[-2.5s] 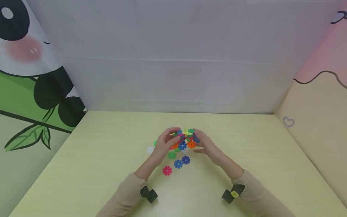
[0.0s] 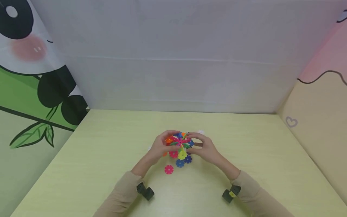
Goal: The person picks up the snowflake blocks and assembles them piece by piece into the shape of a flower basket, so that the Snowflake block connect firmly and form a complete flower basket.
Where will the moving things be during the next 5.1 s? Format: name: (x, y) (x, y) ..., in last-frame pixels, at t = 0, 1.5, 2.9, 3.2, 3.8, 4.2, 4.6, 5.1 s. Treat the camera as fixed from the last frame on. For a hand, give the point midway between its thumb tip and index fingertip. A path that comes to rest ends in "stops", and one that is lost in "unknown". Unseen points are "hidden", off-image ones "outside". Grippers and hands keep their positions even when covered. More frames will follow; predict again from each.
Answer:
multicolored snowflake block basket: (179, 145) (177, 148) (177, 150) (178, 151) (176, 153) (177, 153) (176, 153) (174, 150)
white snowflake block: (201, 132) (194, 128) (181, 131) (181, 133) (180, 137) (179, 137) (178, 138) (177, 136)
right hand: (182, 143) (188, 128) (176, 130) (176, 132) (175, 136) stops

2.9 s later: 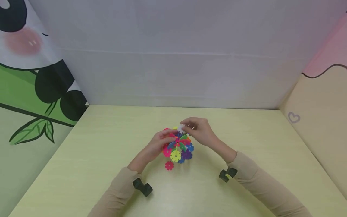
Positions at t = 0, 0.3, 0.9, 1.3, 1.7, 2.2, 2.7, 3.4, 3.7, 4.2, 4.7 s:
multicolored snowflake block basket: (178, 146) (178, 148) (177, 149) (177, 149) (177, 149) (174, 147) (176, 144) (171, 143) (169, 143) (165, 142) (173, 141)
white snowflake block: (182, 128) (182, 130) (180, 134) (180, 134) (179, 135) (177, 133) (176, 132) (169, 131) (166, 130) (162, 128) (170, 128)
right hand: (176, 127) (176, 128) (176, 133) (175, 133) (175, 135) (174, 132) (176, 135) (178, 131) (187, 128) (187, 133) (183, 126)

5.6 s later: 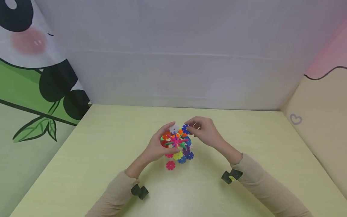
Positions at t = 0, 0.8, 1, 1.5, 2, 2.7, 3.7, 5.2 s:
multicolored snowflake block basket: (176, 143) (177, 140) (176, 141) (174, 143) (174, 141) (174, 139) (165, 137) (171, 134)
white snowflake block: (174, 129) (175, 128) (174, 130) (172, 134) (173, 133) (175, 134) (163, 131) (170, 128)
dark blue snowflake block: (186, 129) (186, 129) (183, 130) (181, 133) (182, 132) (183, 133) (173, 130) (180, 128)
white snowflake block: (189, 147) (189, 147) (189, 147) (189, 147) (189, 147) (189, 147) (189, 146) (187, 132)
left hand: (173, 135) (173, 131) (172, 129) (173, 134) (173, 134) (175, 135) (164, 132) (171, 129)
right hand: (181, 128) (180, 128) (179, 128) (177, 131) (179, 132) (179, 134) (186, 145) (182, 132)

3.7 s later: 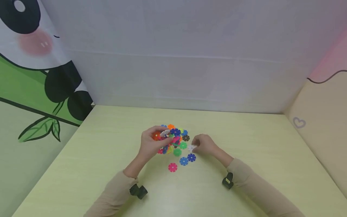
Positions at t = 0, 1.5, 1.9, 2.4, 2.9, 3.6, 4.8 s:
multicolored snowflake block basket: (167, 139) (173, 137) (163, 135) (155, 134) (164, 129) (173, 128) (149, 129)
white snowflake block: (165, 133) (172, 131) (160, 129) (152, 127) (159, 122) (168, 122) (144, 123)
dark blue snowflake block: (175, 132) (182, 130) (170, 127) (161, 125) (169, 119) (178, 120) (153, 120)
white snowflake block: (191, 148) (189, 135) (175, 133) (168, 130) (175, 123) (185, 123) (160, 123)
dark blue snowflake block: (191, 157) (191, 157) (191, 157) (192, 158) (187, 134) (186, 131) (161, 130)
left hand: (166, 134) (173, 132) (161, 130) (153, 127) (160, 121) (169, 122) (145, 122)
right hand: (187, 148) (184, 134) (185, 146) (186, 158) (185, 134) (185, 131) (178, 161)

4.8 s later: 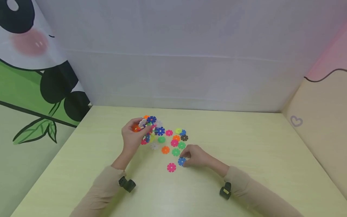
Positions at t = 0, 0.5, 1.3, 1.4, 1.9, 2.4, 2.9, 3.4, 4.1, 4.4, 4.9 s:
multicolored snowflake block basket: (147, 130) (156, 128) (176, 122) (176, 122) (175, 122) (177, 121) (176, 134) (174, 137) (156, 132) (156, 133) (160, 132)
white snowflake block: (143, 123) (150, 120) (169, 117) (169, 117) (168, 119) hidden hidden hidden hidden hidden hidden
dark blue snowflake block: (152, 120) (159, 117) (177, 112) (177, 112) (176, 113) (179, 111) (169, 129) (167, 133) (145, 128) (146, 129) (151, 128)
white snowflake block: (158, 124) (166, 121) (185, 113) (185, 113) (184, 114) (187, 111) hidden hidden (150, 122) (151, 123) (155, 123)
dark blue snowflake block: (159, 131) (169, 128) (189, 121) (189, 121) (188, 120) (191, 117) (183, 124) (179, 126) (158, 121) (158, 121) (163, 120)
light blue snowflake block: (182, 162) (182, 151) (188, 130) (188, 130) (187, 130) (191, 127) (189, 132) (186, 132) (166, 124) (166, 125) (171, 124)
left hand: (144, 122) (151, 120) (169, 117) (169, 117) (169, 118) (171, 117) (176, 128) (171, 135) (150, 126) (150, 127) (155, 126)
right hand: (177, 161) (178, 149) (185, 129) (184, 129) (184, 129) (186, 127) (185, 130) (183, 130) (183, 132) (178, 131) (184, 128)

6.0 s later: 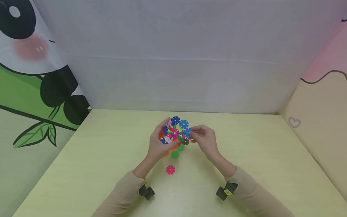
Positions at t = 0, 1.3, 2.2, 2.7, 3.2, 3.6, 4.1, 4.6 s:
multicolored snowflake block basket: (175, 132) (171, 133) (157, 134) (154, 134) (165, 132) (173, 129) (174, 129) (175, 132)
dark blue snowflake block: (165, 130) (162, 134) (147, 133) (144, 134) (154, 132) (164, 129) (165, 131) (166, 134)
white snowflake block: (169, 124) (164, 128) (149, 127) (146, 127) (156, 125) (165, 123) (166, 124) (167, 127)
dark blue snowflake block: (176, 121) (173, 122) (156, 122) (153, 123) (164, 121) (172, 117) (171, 118) (172, 120)
light blue snowflake block: (184, 124) (182, 124) (165, 124) (162, 125) (172, 123) (180, 118) (181, 118) (181, 120)
light blue snowflake block: (188, 133) (186, 132) (169, 132) (166, 132) (177, 130) (186, 124) stops
brown snowflake block: (186, 142) (186, 142) (186, 142) (185, 142) (193, 141) (191, 135) (187, 134) (186, 136)
left hand: (170, 129) (167, 126) (150, 125) (147, 126) (157, 123) (164, 121) (166, 121) (166, 124)
right hand: (185, 131) (183, 132) (182, 135) (181, 141) (188, 140) (187, 133) (184, 132) (183, 134)

